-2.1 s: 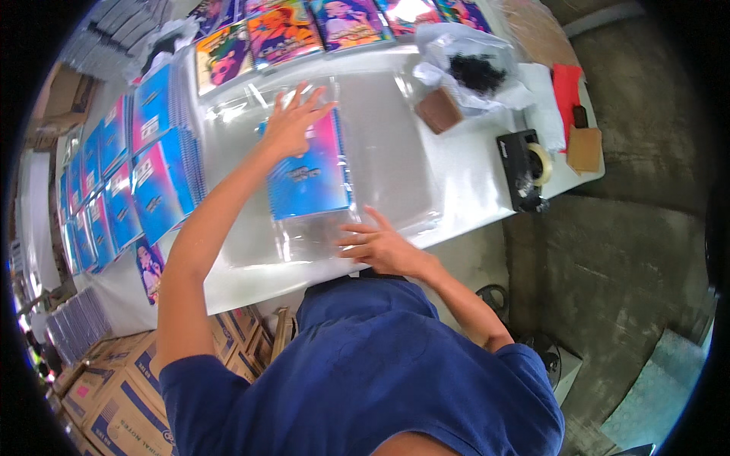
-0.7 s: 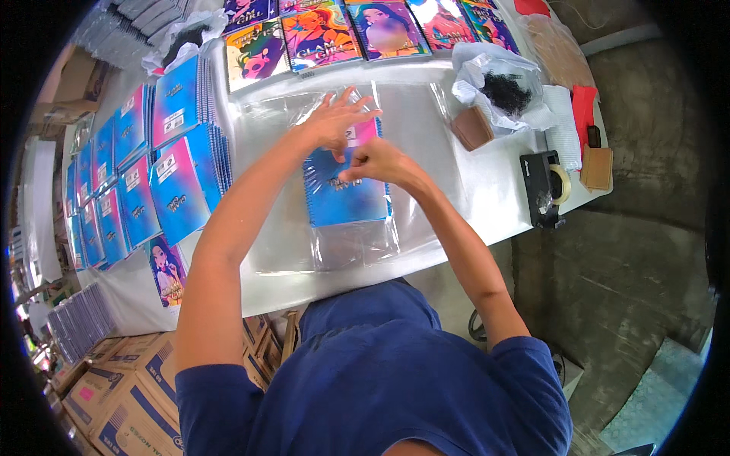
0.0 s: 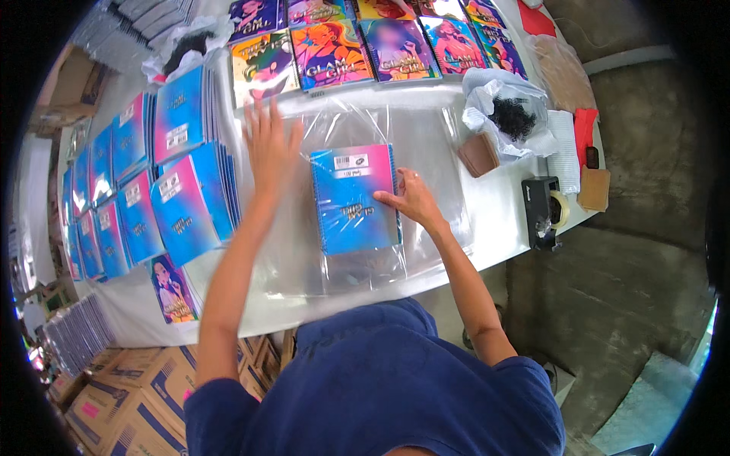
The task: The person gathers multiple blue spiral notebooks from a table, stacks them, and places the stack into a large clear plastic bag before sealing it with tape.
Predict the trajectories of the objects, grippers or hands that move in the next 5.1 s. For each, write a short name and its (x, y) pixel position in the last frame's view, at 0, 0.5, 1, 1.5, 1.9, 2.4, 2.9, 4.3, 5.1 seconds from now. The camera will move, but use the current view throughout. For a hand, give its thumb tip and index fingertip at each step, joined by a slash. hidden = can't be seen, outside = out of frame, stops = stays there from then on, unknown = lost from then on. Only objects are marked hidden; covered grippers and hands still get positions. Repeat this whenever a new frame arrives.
stack of spiral notebooks in clear plastic wrap: (355, 198) (354, 214) (369, 215) (359, 191) (358, 198) (359, 201) (357, 202) (356, 190) (349, 190)
left hand: (311, 128)/(295, 106) (336, 235)/(320, 177) (325, 239)/(294, 173) (346, 216)/(330, 183) (323, 223)/(303, 199) (323, 234)/(312, 200) (338, 226)/(335, 196) (309, 227)/(297, 179) (322, 217)/(331, 173)
right hand: (372, 197)/(393, 171) (383, 239)/(401, 181) (409, 241)/(432, 165) (378, 208)/(398, 155) (390, 224)/(409, 190) (394, 231)/(399, 194) (372, 220)/(390, 199) (397, 233)/(403, 180) (354, 189)/(356, 156)

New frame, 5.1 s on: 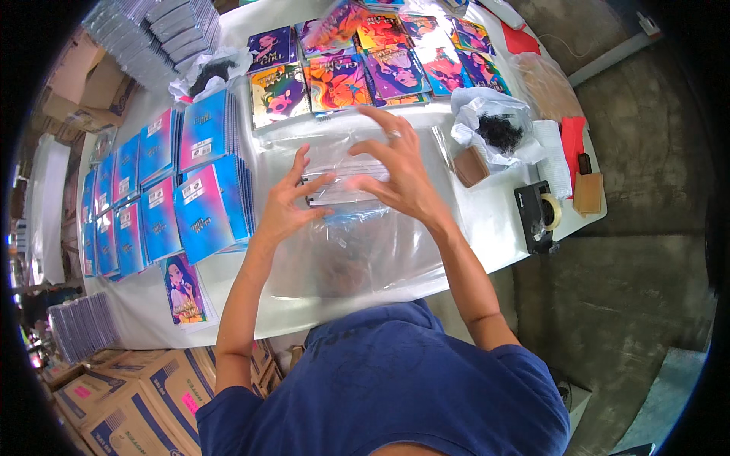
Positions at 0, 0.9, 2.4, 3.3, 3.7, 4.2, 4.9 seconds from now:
stack of spiral notebooks in clear plastic wrap: (348, 187) (352, 189) (351, 187) (358, 190) (359, 186) (364, 185) (369, 193)
left hand: (326, 217)/(333, 176) (331, 207)/(337, 176) (334, 188)/(350, 169) (330, 205)/(366, 190) (328, 200)/(362, 186) (343, 199)/(360, 146) (317, 195)/(337, 139)
right hand: (350, 182)/(351, 154) (367, 206)/(375, 184) (368, 178)/(362, 173) (358, 210)/(351, 222) (356, 207)/(349, 218) (350, 203)/(345, 207) (553, 236)/(548, 235)

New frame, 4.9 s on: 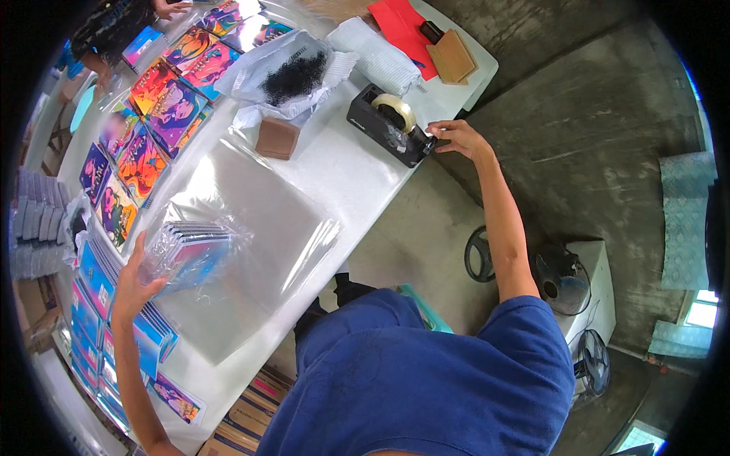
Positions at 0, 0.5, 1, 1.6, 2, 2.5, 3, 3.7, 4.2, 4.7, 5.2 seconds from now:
stack of spiral notebooks in clear plastic wrap: (192, 251) (188, 258) (180, 248) (199, 229) (167, 271) (161, 306) (156, 311) (161, 309) (153, 313) (153, 312) (169, 298)
piece of clear tape: (431, 135) (460, 145) (194, 257) hidden hidden hidden hidden hidden hidden hidden hidden
left hand: (160, 285)/(143, 231) (164, 275)/(143, 223) (179, 270)/(156, 219) (116, 305)/(99, 303) (191, 320)/(151, 296) (122, 350)/(107, 283) (176, 326)/(151, 310) (178, 323)/(155, 306) (180, 321)/(155, 308) (182, 313)/(158, 303) (179, 312)/(157, 301)
right hand: (432, 131)/(429, 133) (454, 155)/(458, 154) (187, 262)/(204, 265) (196, 270)/(193, 263) (193, 261)/(160, 220) (185, 288)/(150, 257) (144, 330)/(132, 328) (152, 323)/(141, 311) (161, 332)/(153, 324) (172, 328)/(144, 322) (152, 335)/(118, 328)

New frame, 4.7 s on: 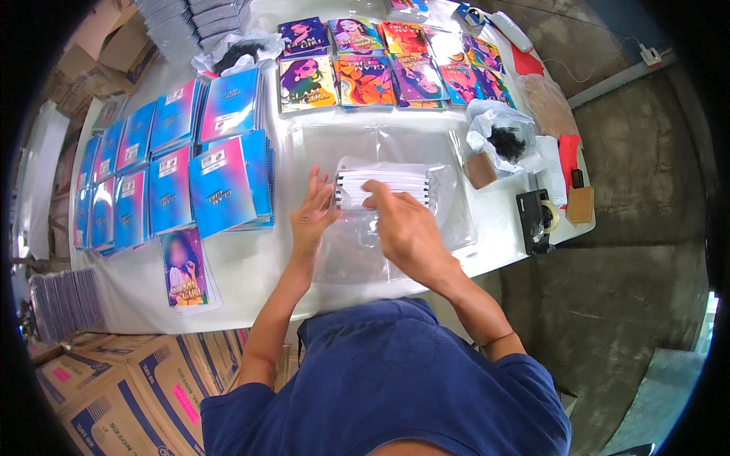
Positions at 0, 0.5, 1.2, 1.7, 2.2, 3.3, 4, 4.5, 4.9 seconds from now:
stack of spiral notebooks in clear plastic wrap: (382, 188) (380, 193) (382, 194) (384, 193) (387, 188) (381, 188) (386, 188) (395, 188) (409, 200)
left hand: (341, 213)/(329, 184) (340, 210)/(330, 182) (343, 220)/(355, 189) (352, 221)/(366, 188) (356, 204)/(365, 186) (357, 186)/(373, 174) (350, 209)/(386, 191) (343, 204)/(374, 188) (322, 193)/(352, 177)
right hand: (384, 217)/(370, 185) (353, 202)/(355, 158) (404, 180)/(401, 130) (408, 227)/(409, 194) (400, 201)/(400, 190) (404, 186)/(392, 176) (404, 214)/(402, 190) (379, 220)/(378, 225) (548, 241)/(548, 243)

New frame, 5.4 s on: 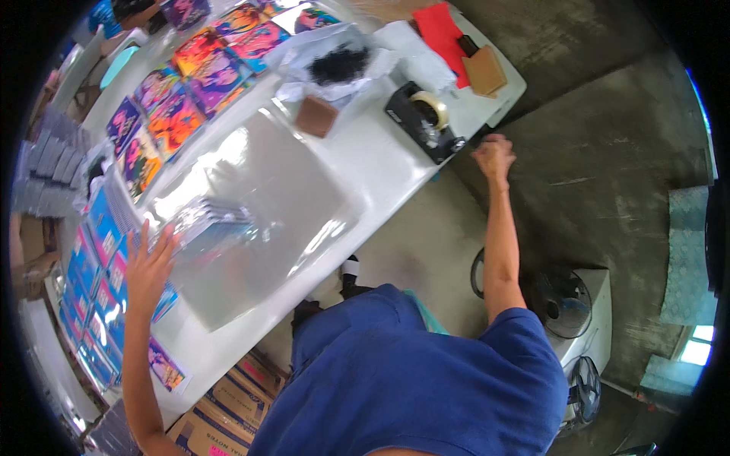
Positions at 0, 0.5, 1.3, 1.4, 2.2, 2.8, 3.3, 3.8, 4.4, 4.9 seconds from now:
stack of spiral notebooks in clear plastic wrap: (212, 228) (196, 230) (204, 222) (207, 218) (170, 282) hidden (106, 454) stops
piece of clear tape: (477, 148) (202, 239) (211, 229) (213, 226) hidden hidden hidden hidden hidden hidden
left hand: (168, 257)/(176, 230) (185, 250)/(191, 223) (188, 228)/(188, 191) (190, 228)/(191, 191) (189, 360)/(161, 362) (215, 437)/(191, 434) (220, 437)/(203, 432) (134, 387)/(120, 384) (94, 354)/(86, 361) (102, 356)/(94, 351)
right hand: (484, 155)/(488, 155) (203, 243)/(216, 253) (208, 235)/(222, 241) (212, 234)/(226, 239) (174, 262)/(177, 255) unknown

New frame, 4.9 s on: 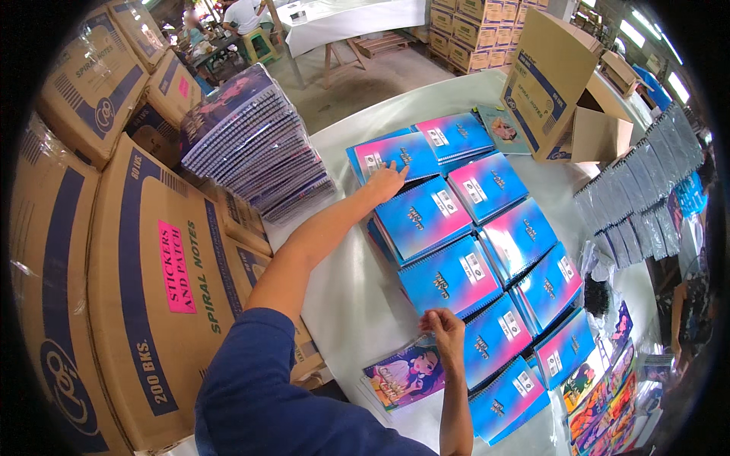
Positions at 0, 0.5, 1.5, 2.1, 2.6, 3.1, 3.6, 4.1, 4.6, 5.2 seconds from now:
blue and pink spiral notebook: (395, 158) (443, 263) (500, 325) hidden hidden hidden hidden hidden hidden hidden
blue and pink spiral notebook: (454, 135) (454, 135) (469, 307) (484, 328) (475, 330) (461, 305) hidden hidden hidden hidden
blue and pink spiral notebook: (422, 218) (422, 218) (422, 218) (425, 217) (530, 286) (489, 336) (487, 327) (524, 320) hidden hidden
blue and pink spiral notebook: (487, 186) (487, 186) (487, 186) (487, 186) (487, 186) (487, 186) (497, 184) (475, 328) (504, 361) hidden
blue and pink spiral notebook: (519, 238) (519, 238) (519, 238) (519, 238) (519, 238) (519, 238) (519, 238) (519, 238) (520, 233) (518, 355)
left hand: (398, 182)/(406, 165) (454, 245)/(469, 225) (458, 264)/(476, 286) (426, 247)/(433, 213) (482, 277)/(518, 274) (501, 241)/(513, 222) (498, 199)/(523, 183) (458, 291)/(473, 312) (509, 274)/(524, 243) (490, 386)/(528, 363)
right hand: (432, 313)/(425, 315) (481, 259)/(467, 249) (524, 317)/(499, 303) (499, 336)/(508, 326) (508, 335)/(509, 325) (530, 343)/(506, 328) (519, 336)/(507, 327) (521, 339)/(508, 326) (512, 370)/(519, 364) (534, 374)/(526, 361)

